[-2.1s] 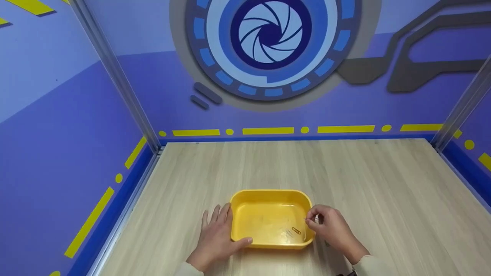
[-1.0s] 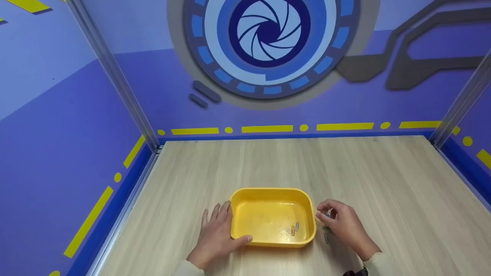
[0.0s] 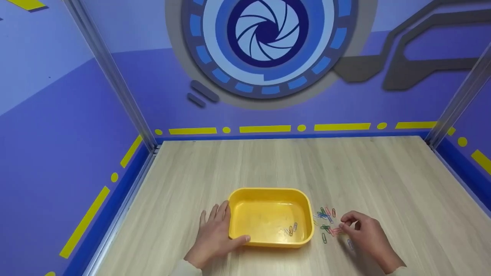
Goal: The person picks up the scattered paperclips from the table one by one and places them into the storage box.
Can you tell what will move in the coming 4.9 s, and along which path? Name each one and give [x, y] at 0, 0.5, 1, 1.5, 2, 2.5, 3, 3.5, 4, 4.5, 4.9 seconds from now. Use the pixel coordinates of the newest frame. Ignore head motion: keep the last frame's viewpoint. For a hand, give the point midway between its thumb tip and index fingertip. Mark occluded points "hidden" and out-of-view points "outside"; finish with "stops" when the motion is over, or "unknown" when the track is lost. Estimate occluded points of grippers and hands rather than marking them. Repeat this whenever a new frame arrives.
blue paperclip: [349, 244] [349, 244] [348, 243] [347, 243] [347, 242] [344, 241] [335, 232] [328, 225] [321, 220] [315, 216] [310, 213]
right hand: [342, 225] [348, 237] [351, 245] [350, 246] [350, 246] [347, 244] [338, 236] [330, 229] [324, 223] [319, 218] [314, 216]

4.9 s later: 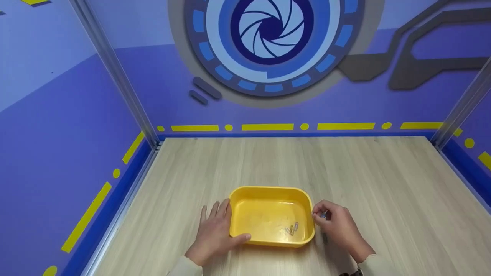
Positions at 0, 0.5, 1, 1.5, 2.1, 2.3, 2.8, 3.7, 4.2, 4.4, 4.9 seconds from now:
blue paperclip: [311, 213] [305, 212] [298, 211] [294, 211] stops
right hand: [316, 217] [309, 215] [302, 215] [297, 214] [297, 209] [300, 208] [313, 207] [341, 219] [339, 230] [338, 231] [340, 234]

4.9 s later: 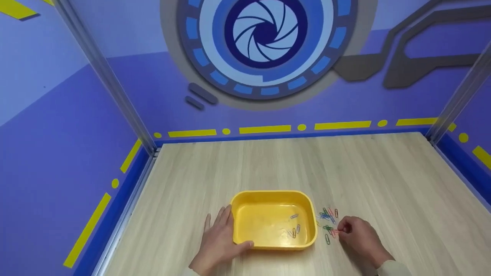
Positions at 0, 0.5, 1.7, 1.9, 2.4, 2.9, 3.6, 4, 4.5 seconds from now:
red paperclip: [337, 230] [335, 228] [327, 217] [323, 216] [308, 214] [301, 212] [294, 230] stops
right hand: [341, 234] [339, 232] [331, 220] [327, 219] [311, 217] [304, 216] [298, 213] [305, 211] [316, 211]

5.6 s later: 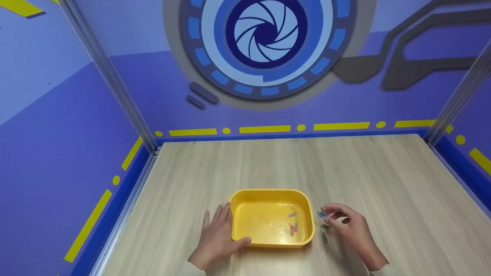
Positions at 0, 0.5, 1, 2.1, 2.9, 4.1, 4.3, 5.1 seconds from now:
right hand: [326, 215] [328, 217] [329, 220] [341, 230] [341, 234] stops

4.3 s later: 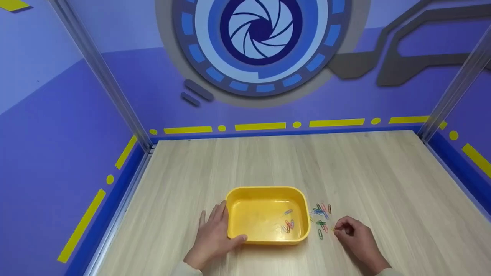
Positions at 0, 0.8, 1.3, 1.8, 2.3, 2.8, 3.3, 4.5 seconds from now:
yellow paperclip: [334, 229] [333, 229] [333, 230] [334, 231] [333, 230] [333, 228] [330, 221] [308, 213]
right hand: [338, 231] [336, 231] [337, 232] [336, 233] [335, 232] [336, 230] [334, 222] [312, 214]

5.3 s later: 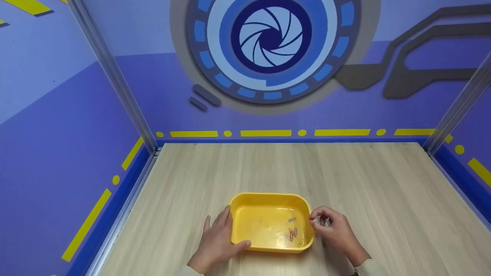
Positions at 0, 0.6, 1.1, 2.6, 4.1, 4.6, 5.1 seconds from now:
right hand: [313, 222] [323, 220] [328, 225] [329, 239] [327, 238] [328, 236] [327, 232]

